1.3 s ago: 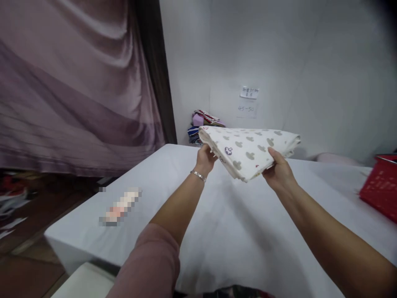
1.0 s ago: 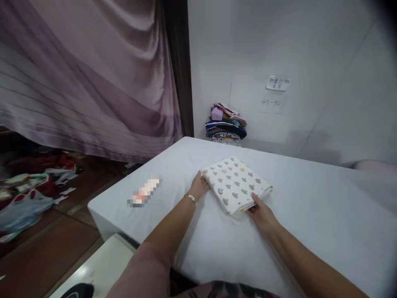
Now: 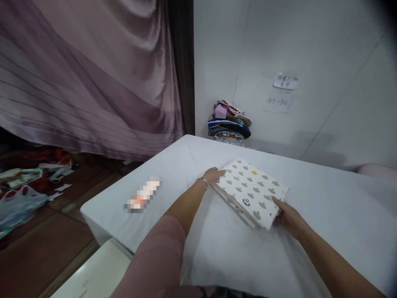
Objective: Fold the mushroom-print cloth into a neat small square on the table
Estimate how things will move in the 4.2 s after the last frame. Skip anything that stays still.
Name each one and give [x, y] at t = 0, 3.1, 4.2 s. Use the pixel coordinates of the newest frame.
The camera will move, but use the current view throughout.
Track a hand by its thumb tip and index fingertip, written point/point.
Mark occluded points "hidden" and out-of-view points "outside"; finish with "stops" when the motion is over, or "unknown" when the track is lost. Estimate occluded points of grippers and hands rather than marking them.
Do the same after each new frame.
white mushroom-print cloth: [251, 190] [190, 155] [231, 202]
folded white cloth with tiny prints: [241, 211] hidden [189, 159]
right hand: [271, 198]/[268, 198] [193, 174]/[192, 165] [256, 206]/[255, 196]

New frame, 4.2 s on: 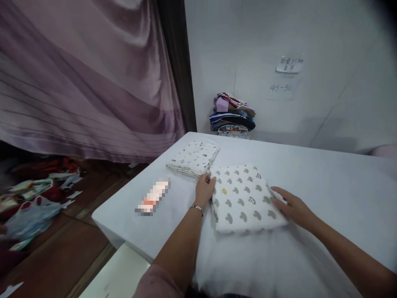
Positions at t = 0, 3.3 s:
white mushroom-print cloth: [244, 197] [283, 175]
left hand: [214, 178]/[211, 176] [238, 164]/[232, 159]
right hand: [271, 199]/[268, 190] [344, 182]/[350, 179]

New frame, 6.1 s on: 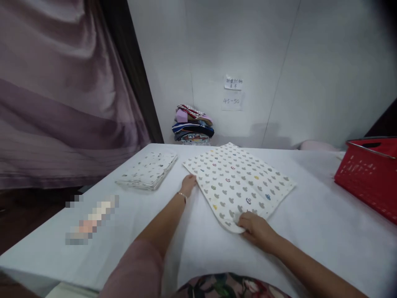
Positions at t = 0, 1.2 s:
right hand: [244, 229]/[240, 230] [242, 206]/[241, 208]

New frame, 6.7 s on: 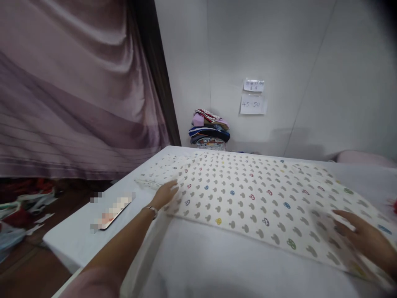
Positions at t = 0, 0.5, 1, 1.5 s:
white mushroom-print cloth: [267, 199] [252, 190] stops
left hand: [176, 189]/[177, 185] [183, 168]/[180, 168] [182, 162]/[181, 161] [185, 160]/[183, 160]

